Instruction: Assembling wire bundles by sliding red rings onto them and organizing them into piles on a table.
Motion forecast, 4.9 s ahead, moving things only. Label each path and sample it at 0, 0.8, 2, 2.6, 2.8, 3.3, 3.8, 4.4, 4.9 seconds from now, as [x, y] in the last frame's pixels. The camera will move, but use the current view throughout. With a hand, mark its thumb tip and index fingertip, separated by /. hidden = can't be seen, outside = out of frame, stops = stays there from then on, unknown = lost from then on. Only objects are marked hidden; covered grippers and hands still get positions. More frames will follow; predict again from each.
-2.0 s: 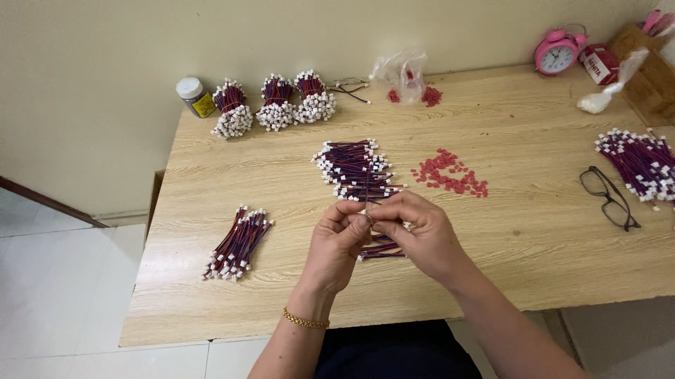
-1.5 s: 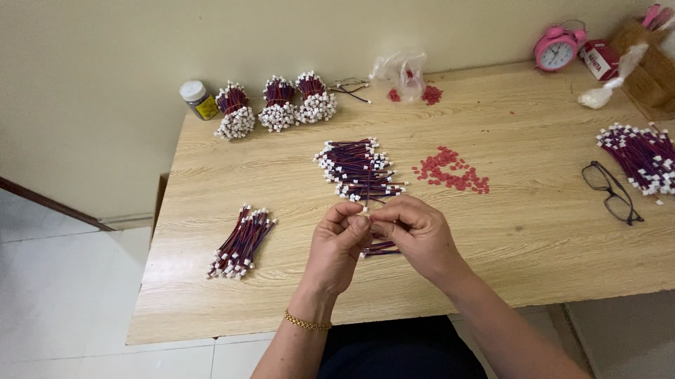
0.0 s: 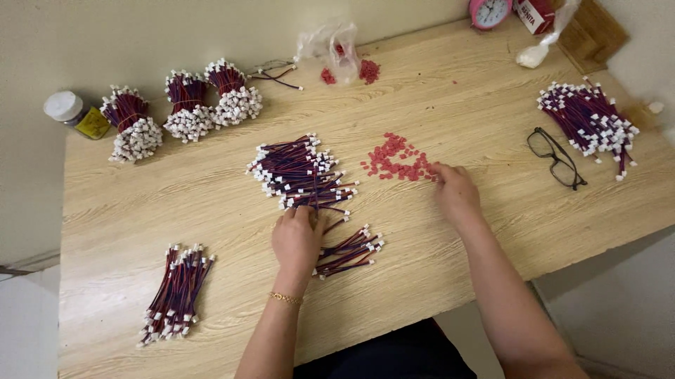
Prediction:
wire with white connectors: [327, 208] [337, 226] [361, 232] [339, 254] [340, 256] [341, 260] [331, 265] hidden hidden
left hand: [324, 218]/[311, 214] [318, 246]/[312, 239] [321, 249]/[320, 239] [321, 261]/[309, 242] [324, 262]/[312, 240] [326, 269]/[315, 243] [332, 285]/[326, 256] [315, 250]/[313, 242] [296, 202]/[294, 195]
right hand: [440, 187]/[432, 173] [420, 229]/[424, 217] [325, 263]/[323, 253] [322, 271]/[320, 267] [325, 272]/[321, 266] [329, 275]/[322, 270] [327, 288]/[328, 282] [394, 207]/[393, 200] [407, 199]/[409, 188]

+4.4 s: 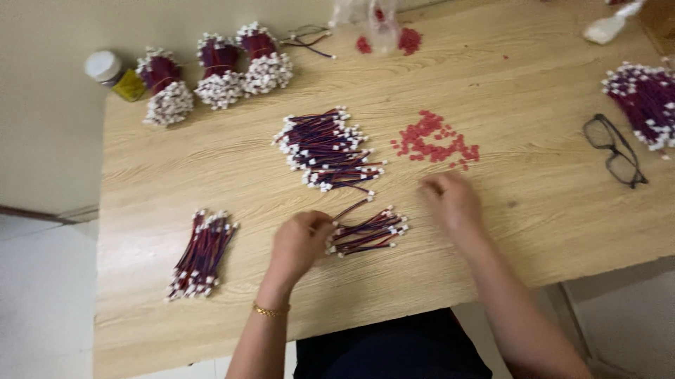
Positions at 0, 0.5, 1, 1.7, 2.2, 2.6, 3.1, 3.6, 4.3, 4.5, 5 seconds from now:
wire with white connectors: hidden hidden hidden [332, 190] [320, 186] [317, 196] [353, 206] [367, 211] [387, 228] [383, 234] [365, 245]
small red ring: [433, 183] [433, 183] hidden hidden [447, 181] [449, 183] [423, 200] [387, 224] [352, 257] hidden hidden
left hand: [337, 229]/[335, 221] [321, 179]/[320, 172] [317, 180]/[315, 174] [306, 197]/[301, 191] [293, 194]/[288, 187] [287, 215]/[284, 207] [320, 222]/[317, 212] [341, 226]/[339, 217] [351, 247]/[340, 224] [351, 253]/[338, 227] [349, 256]/[340, 232]
right hand: [423, 192]/[423, 185] [438, 185]/[442, 173] [440, 174]/[441, 173] [448, 171]/[449, 171] [457, 175]/[452, 168] [454, 191]/[459, 181] [449, 178]/[450, 179] [397, 231]/[390, 220] [356, 255]/[353, 246] [354, 260]/[351, 254] [350, 270]/[346, 255]

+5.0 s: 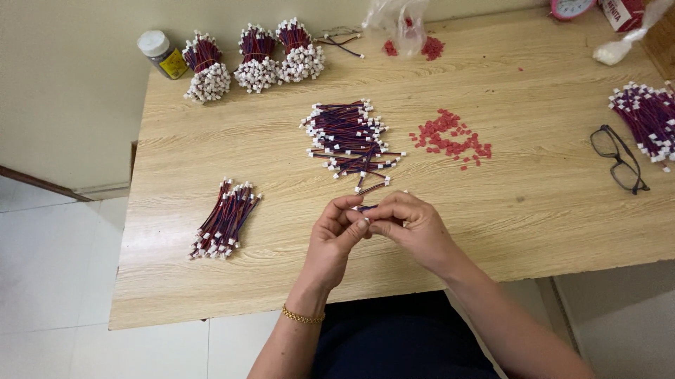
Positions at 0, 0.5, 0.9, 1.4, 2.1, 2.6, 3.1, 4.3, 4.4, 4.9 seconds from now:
wire with white connectors: [382, 210] [375, 228] [369, 226] [361, 207] hidden hidden hidden hidden hidden hidden
wire with white connectors: hidden hidden hidden hidden [354, 164] [372, 186] [399, 195] [386, 205] [386, 205] [375, 223]
small red ring: hidden hidden hidden hidden hidden [406, 194] [373, 209] [371, 214] [373, 213] hidden
left hand: [366, 220]/[359, 199] [375, 247]/[374, 214] [369, 245]/[370, 216] [333, 187]/[330, 176] [338, 181]/[335, 176] [351, 199]/[350, 192] [361, 207]/[363, 198] [363, 214]/[360, 195] [366, 214]/[362, 195] [366, 237]/[362, 210]
right hand: [367, 228]/[365, 214] [370, 244]/[367, 241] [363, 246]/[364, 243] [356, 207]/[352, 205] [461, 169]/[462, 165] [414, 182]/[409, 181] [372, 214]/[370, 201] [372, 219]/[371, 207] [370, 220]/[371, 208] [369, 238]/[366, 235]

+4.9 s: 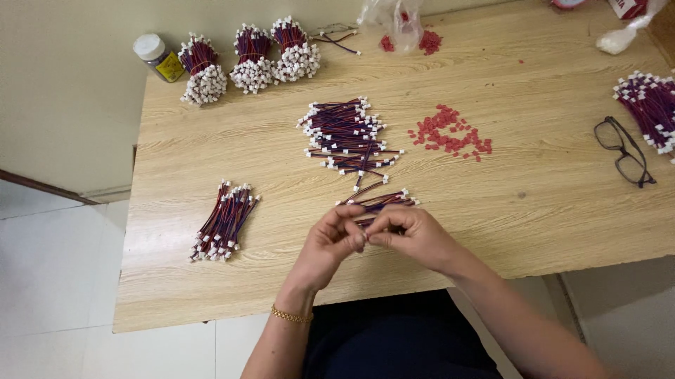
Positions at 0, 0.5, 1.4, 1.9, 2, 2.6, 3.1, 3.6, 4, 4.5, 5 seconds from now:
wire with white connectors: [374, 223] [369, 204] hidden hidden hidden hidden hidden hidden hidden hidden hidden
wire with white connectors: hidden hidden [362, 162] [367, 170] [367, 174] [374, 195] [375, 205] [378, 229] [379, 219] hidden hidden
left hand: [366, 237]/[361, 209] [354, 210]/[348, 201] [339, 155]/[337, 156] [341, 171]/[348, 165] [345, 180]/[347, 168] [359, 206]/[352, 184] [365, 216]/[360, 189] [369, 247]/[371, 221] [358, 233]/[355, 210] [351, 191]/[339, 186] [337, 184]/[331, 185]
right hand: [368, 239]/[365, 235] [362, 211]/[357, 210] [481, 156]/[489, 159] [411, 186]/[407, 174] [389, 200]/[386, 182] [366, 207]/[363, 202] [367, 220]/[360, 215] [363, 248]/[363, 245] [357, 228]/[356, 225] [470, 170]/[468, 161] [453, 158]/[460, 154]

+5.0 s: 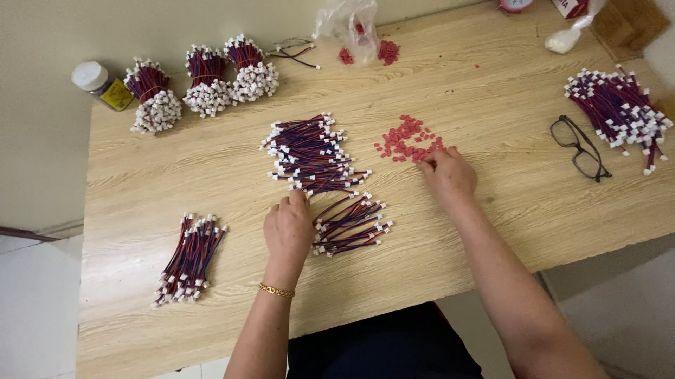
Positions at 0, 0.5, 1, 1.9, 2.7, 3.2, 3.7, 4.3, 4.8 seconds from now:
small bunch of red and blue wires: [351, 224] [351, 224] [351, 224] [351, 224] [351, 224] [348, 228] [246, 242] [220, 255] [220, 255]
wire with white connectors: [329, 192] [329, 193] [327, 198] [336, 216] [339, 222] hidden hidden hidden hidden
left hand: [306, 204]/[300, 206] [310, 209]/[314, 198] [306, 205]/[307, 197] [328, 234]/[322, 214] [336, 239]/[330, 217] [349, 256]/[335, 215] [245, 263]/[238, 253] [276, 224]/[256, 207] [311, 169]/[312, 161]
right hand: [421, 165]/[427, 160] [406, 181]/[404, 168] [349, 217]/[349, 201] [329, 241]/[323, 230] [332, 238]/[330, 232] [374, 211]/[368, 204] [382, 211]/[377, 204] [386, 207]/[381, 200] [451, 171]/[447, 161]

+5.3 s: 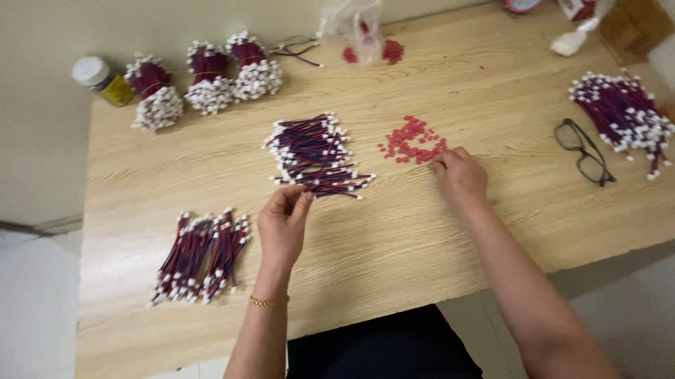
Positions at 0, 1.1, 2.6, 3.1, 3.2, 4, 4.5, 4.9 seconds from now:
wire with white connectors: [331, 189] [369, 220] [346, 236] [352, 234] [352, 234] [352, 234] [352, 234] hidden
wire with white connectors: hidden hidden hidden [328, 191] [328, 190] [345, 215] [363, 213] [362, 220]
left hand: [310, 196]/[306, 190] [336, 238]/[329, 223] [343, 253]/[337, 231] [305, 199]/[302, 192] [305, 198]/[302, 193] [325, 224]/[322, 216] [329, 232]/[321, 218] [331, 240]/[321, 222]
right hand: [432, 166]/[435, 163] [341, 245]/[338, 239] [344, 251]/[341, 246] [438, 174]/[438, 167] [445, 169]/[447, 161] [368, 222]/[365, 211] [339, 240]/[335, 232] [330, 247]/[329, 242]

